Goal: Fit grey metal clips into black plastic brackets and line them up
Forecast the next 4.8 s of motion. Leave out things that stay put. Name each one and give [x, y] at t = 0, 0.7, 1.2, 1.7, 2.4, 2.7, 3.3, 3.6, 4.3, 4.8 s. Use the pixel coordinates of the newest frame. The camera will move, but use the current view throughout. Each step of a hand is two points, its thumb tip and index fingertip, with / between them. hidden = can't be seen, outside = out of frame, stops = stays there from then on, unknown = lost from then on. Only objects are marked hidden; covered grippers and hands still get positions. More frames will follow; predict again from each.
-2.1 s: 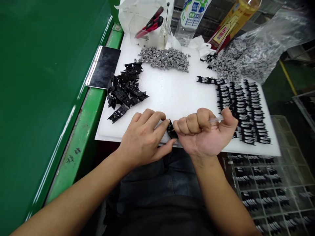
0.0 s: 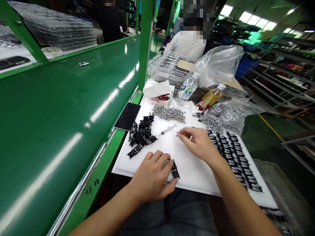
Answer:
small grey metal clip: [178, 134] [184, 160] [180, 169] [179, 168] hidden hidden hidden hidden hidden hidden
small grey metal clip: hidden hidden hidden hidden [217, 122] [210, 122] [196, 145] [193, 161] [191, 166] [192, 167]
right hand: [180, 135]/[179, 138] [187, 159]/[186, 161] [183, 169]/[180, 171] [181, 168]/[180, 171] [218, 124]/[216, 124] [212, 124]/[210, 124] [200, 146]/[196, 144] [195, 162]/[193, 161] [195, 166]/[193, 168] [195, 168]/[194, 170]

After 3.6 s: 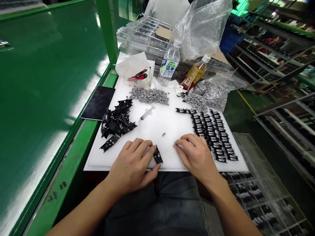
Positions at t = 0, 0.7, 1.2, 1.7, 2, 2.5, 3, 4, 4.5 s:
small grey metal clip: [174, 145] [173, 150] [173, 152] [173, 151] [161, 160] [157, 156] hidden hidden hidden
left hand: [158, 163]/[156, 147] [159, 165]/[156, 149] [159, 165]/[156, 149] [159, 165]/[156, 150] [159, 166]/[156, 150] [159, 166]/[154, 152] [152, 166]/[161, 150] [154, 161]/[157, 160] [154, 161]/[158, 158]
right hand: [177, 145]/[174, 145] [176, 150]/[174, 152] [176, 152]/[176, 154] [176, 150]/[176, 154] [166, 157]/[165, 161] [159, 156]/[157, 161] [169, 155]/[163, 144] [169, 158]/[159, 156] [169, 158]/[158, 154]

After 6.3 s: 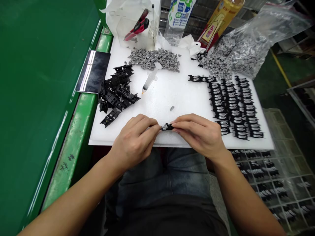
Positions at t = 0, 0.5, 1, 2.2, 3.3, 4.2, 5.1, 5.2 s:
clear syringe with orange needle: [150, 79] [150, 79] [150, 79] [150, 79] [227, 112] [197, 121] stops
black plastic bracket: [167, 127] [165, 127] [199, 82] [198, 87] stops
black plastic bracket: hidden hidden hidden [155, 120] [163, 132] stops
left hand: [158, 134]/[163, 130] [155, 134]/[164, 127] [157, 133]/[164, 130] [159, 137]/[154, 140] [165, 141]/[161, 127] stops
right hand: [177, 131]/[171, 127] [175, 129]/[172, 124] [208, 83]/[204, 82] [161, 109]/[170, 111] [218, 113]/[212, 115] [212, 93]/[201, 127] [205, 100]/[203, 130] [204, 101]/[203, 130]

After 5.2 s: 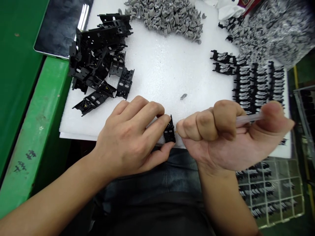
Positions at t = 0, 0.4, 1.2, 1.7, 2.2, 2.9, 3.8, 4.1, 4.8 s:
clear syringe with orange needle: [225, 123] [228, 127] [228, 129] [229, 130] [228, 131] [230, 131] [218, 125] [218, 125] [219, 127]
right hand: [284, 85]/[237, 137] [286, 94]/[240, 142] [282, 96]/[240, 145] unknown

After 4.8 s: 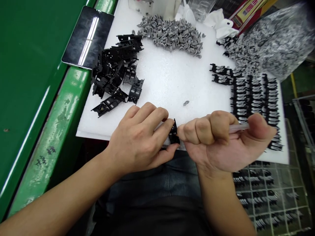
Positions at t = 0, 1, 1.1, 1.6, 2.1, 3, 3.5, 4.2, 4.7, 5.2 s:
clear syringe with orange needle: [219, 130] [222, 135] [222, 135] [218, 138] [221, 135] [261, 52] [177, 66] stops
small grey metal clip: [186, 103] [186, 103] [186, 103] [186, 103] [186, 103] [186, 103] [183, 99] [184, 100] [184, 101] [178, 134]
right hand: [261, 104]/[229, 142] [272, 115]/[231, 147] [273, 114]/[231, 148] [270, 116]/[228, 155] [273, 115]/[228, 148] unknown

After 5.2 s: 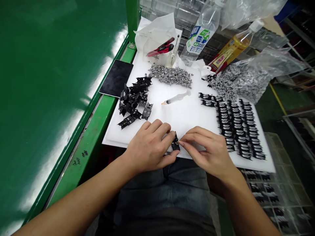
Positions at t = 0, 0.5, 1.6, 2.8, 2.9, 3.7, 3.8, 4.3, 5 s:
small grey metal clip: hidden hidden [220, 89] [183, 126] [185, 126] [176, 142] [175, 142] hidden hidden
left hand: [178, 150]/[173, 137] [178, 150]/[173, 137] [175, 147]/[174, 133] [177, 149]/[174, 135] [177, 150]/[174, 135] [178, 150]/[172, 137] [178, 150]/[172, 137] [177, 150]/[173, 137] [173, 145]/[175, 146]
right hand: [184, 143]/[181, 145] [183, 142]/[181, 146] [224, 91]/[219, 90] [188, 127]/[184, 127] [186, 127]/[185, 128] [180, 145]/[179, 148] [179, 143]/[177, 147] [181, 142]/[178, 143] [190, 148]/[181, 140]

